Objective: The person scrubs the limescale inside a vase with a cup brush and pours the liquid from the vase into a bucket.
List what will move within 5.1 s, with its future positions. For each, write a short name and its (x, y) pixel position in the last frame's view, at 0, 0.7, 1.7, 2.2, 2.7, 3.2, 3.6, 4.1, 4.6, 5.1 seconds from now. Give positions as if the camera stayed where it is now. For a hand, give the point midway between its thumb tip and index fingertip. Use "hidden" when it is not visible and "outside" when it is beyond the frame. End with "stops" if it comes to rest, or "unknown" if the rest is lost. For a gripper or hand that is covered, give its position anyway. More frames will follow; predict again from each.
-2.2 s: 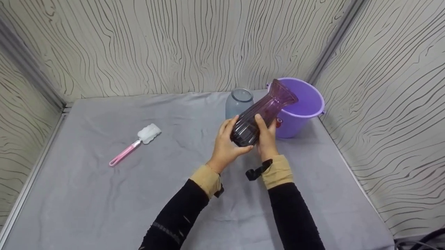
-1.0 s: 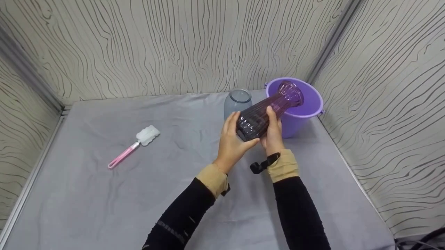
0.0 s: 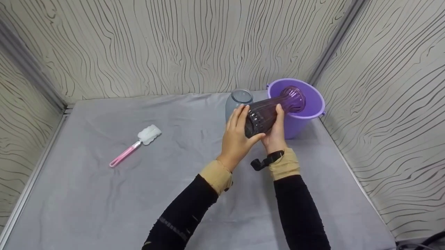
purple ribbed glass vase: (274, 111) (277, 110) (282, 107) (285, 104) (287, 105) (286, 106) (284, 109) (280, 108) (275, 108) (268, 112)
left hand: (261, 127) (267, 123) (278, 118) (287, 118) (289, 118) (283, 120) (273, 124) (265, 127) (257, 132) (252, 138)
right hand: (277, 110) (279, 108) (285, 105) (292, 102) (294, 103) (292, 103) (289, 105) (286, 105) (280, 106) (274, 112)

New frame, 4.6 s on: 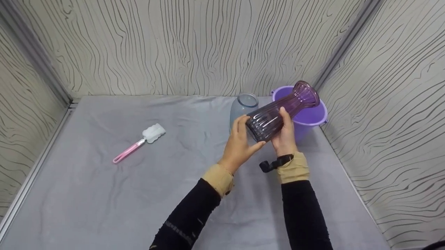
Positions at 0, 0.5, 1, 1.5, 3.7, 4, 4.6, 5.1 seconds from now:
purple ribbed glass vase: (280, 113) (273, 116) (262, 118) (236, 128) (202, 118) (196, 118) (191, 119) (190, 119)
left hand: (262, 136) (256, 141) (248, 145) (233, 130) (201, 124) (197, 122) (194, 121) (192, 124)
right hand: (285, 112) (279, 117) (266, 121) (240, 133) (207, 127) unknown

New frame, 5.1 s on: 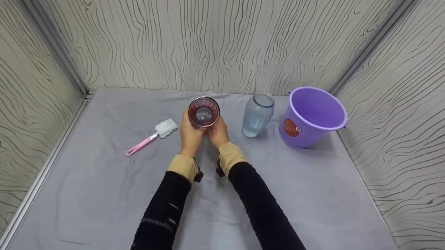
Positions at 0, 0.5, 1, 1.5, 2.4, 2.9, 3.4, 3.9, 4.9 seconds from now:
purple ribbed glass vase: (203, 116) (201, 116) (205, 115) (203, 111) (204, 107) stops
left hand: (205, 121) (202, 122) (203, 124) (204, 128) (208, 134) (210, 139) (215, 139) (228, 136) (243, 138)
right hand: (214, 124) (214, 121) (211, 119) (211, 114) (212, 104) (214, 106) (225, 117) (255, 120) (267, 114)

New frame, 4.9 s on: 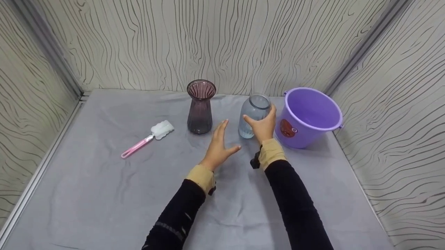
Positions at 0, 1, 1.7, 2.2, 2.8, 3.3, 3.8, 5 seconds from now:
light blue glass vase: (253, 117) (251, 123) (236, 133) (227, 140) (216, 145) stops
left hand: (239, 139) (238, 141) (235, 143) (230, 147) (219, 151) (216, 152) (216, 151) (213, 154)
right hand: (263, 115) (260, 122) (246, 134) (236, 142) (224, 148) stops

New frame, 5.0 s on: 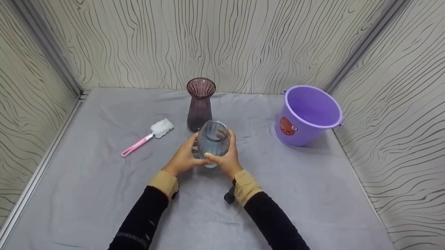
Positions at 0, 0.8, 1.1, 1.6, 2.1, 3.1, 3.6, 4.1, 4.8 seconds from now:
pink-handled sponge cup brush: (149, 137) (149, 137) (149, 137) (149, 136) (149, 136) (151, 128) (145, 133) (143, 142) (149, 126)
left hand: (213, 152) (169, 144) (150, 145) (140, 151) (136, 151) (135, 137) (126, 138) (117, 139) (117, 127)

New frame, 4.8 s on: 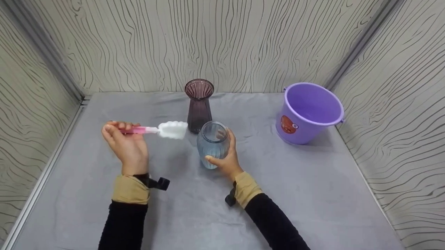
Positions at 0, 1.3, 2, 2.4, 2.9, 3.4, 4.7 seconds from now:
pink-handled sponge cup brush: (148, 130) (191, 124) (201, 128) (206, 131) (209, 133) (209, 135) (223, 135)
left hand: (117, 132) (172, 120) (194, 123) (204, 126) (215, 126) (218, 130) (229, 138)

